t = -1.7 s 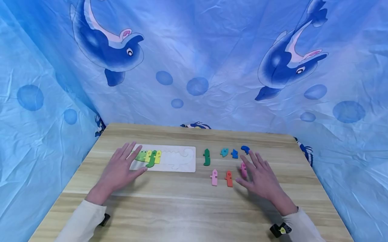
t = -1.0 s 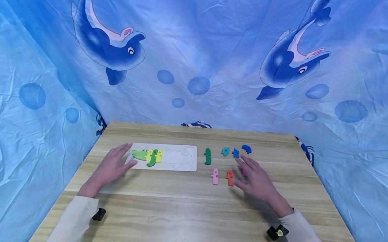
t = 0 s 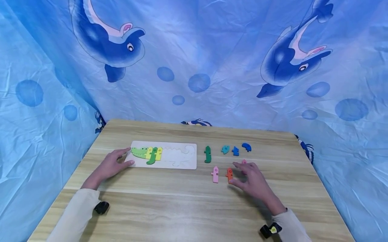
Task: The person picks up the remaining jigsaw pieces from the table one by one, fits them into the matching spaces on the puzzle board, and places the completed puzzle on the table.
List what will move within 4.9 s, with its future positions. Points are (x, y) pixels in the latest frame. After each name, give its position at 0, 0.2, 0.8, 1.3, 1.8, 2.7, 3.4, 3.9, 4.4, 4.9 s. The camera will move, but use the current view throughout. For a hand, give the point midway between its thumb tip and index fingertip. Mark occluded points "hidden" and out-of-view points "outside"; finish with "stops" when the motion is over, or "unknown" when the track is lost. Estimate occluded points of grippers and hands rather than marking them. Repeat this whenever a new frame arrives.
orange puzzle piece: (230, 175) (230, 175) (230, 175) (230, 175) (230, 175) (227, 169) (216, 155) (206, 150) (194, 146) (182, 143)
right hand: (228, 174) (228, 175) (225, 177) (226, 178) (226, 178) (224, 171) (212, 158) (202, 151) (189, 148) (177, 145)

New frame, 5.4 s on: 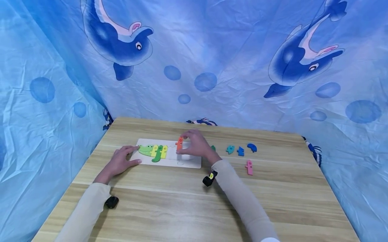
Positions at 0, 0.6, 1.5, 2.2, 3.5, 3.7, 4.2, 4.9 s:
orange puzzle piece: (179, 144) (173, 148) (169, 151) stops
right hand: (174, 146) (167, 149) (164, 153) (164, 153) (169, 149) (175, 147) (198, 147) (215, 159)

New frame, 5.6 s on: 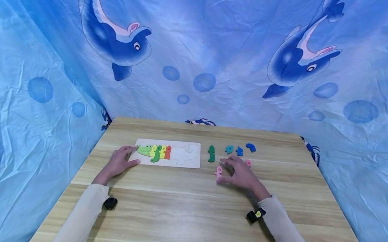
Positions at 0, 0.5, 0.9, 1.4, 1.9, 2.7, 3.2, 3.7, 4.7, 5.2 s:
light pink puzzle piece: (219, 174) (219, 174) (219, 175) (219, 174) (219, 171) (210, 162) (201, 156) (193, 152) (179, 147) (176, 148)
right hand: (216, 172) (215, 175) (215, 177) (215, 177) (215, 174) (206, 163) (198, 158) (189, 153) (175, 149) (172, 149)

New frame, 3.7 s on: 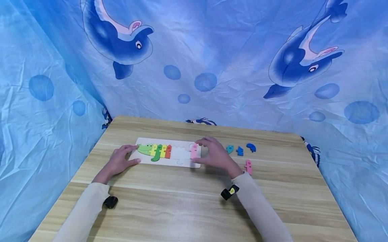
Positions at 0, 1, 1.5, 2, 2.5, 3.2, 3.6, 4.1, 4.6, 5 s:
light pink puzzle piece: (194, 151) (180, 146) (177, 147) (176, 148) (175, 150) stops
right hand: (190, 153) (176, 148) (172, 148) (171, 150) (170, 151) (168, 153) (168, 153) (168, 153) (171, 151) (182, 144)

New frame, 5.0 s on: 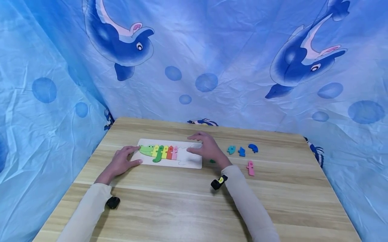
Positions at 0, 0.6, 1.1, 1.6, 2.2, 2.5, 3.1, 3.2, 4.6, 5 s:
right hand: (184, 145) (209, 142) (232, 144) (246, 151) (252, 161) (250, 163) (247, 166) stops

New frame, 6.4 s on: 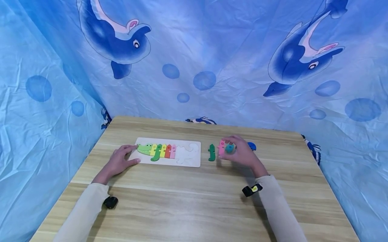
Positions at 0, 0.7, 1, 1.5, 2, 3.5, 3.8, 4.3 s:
dark pink puzzle piece: (222, 148) (208, 148) (203, 148) (193, 148) (188, 149) (178, 151) stops
right hand: (218, 149) (204, 149) (198, 149) (188, 150) (182, 150) (173, 153) stops

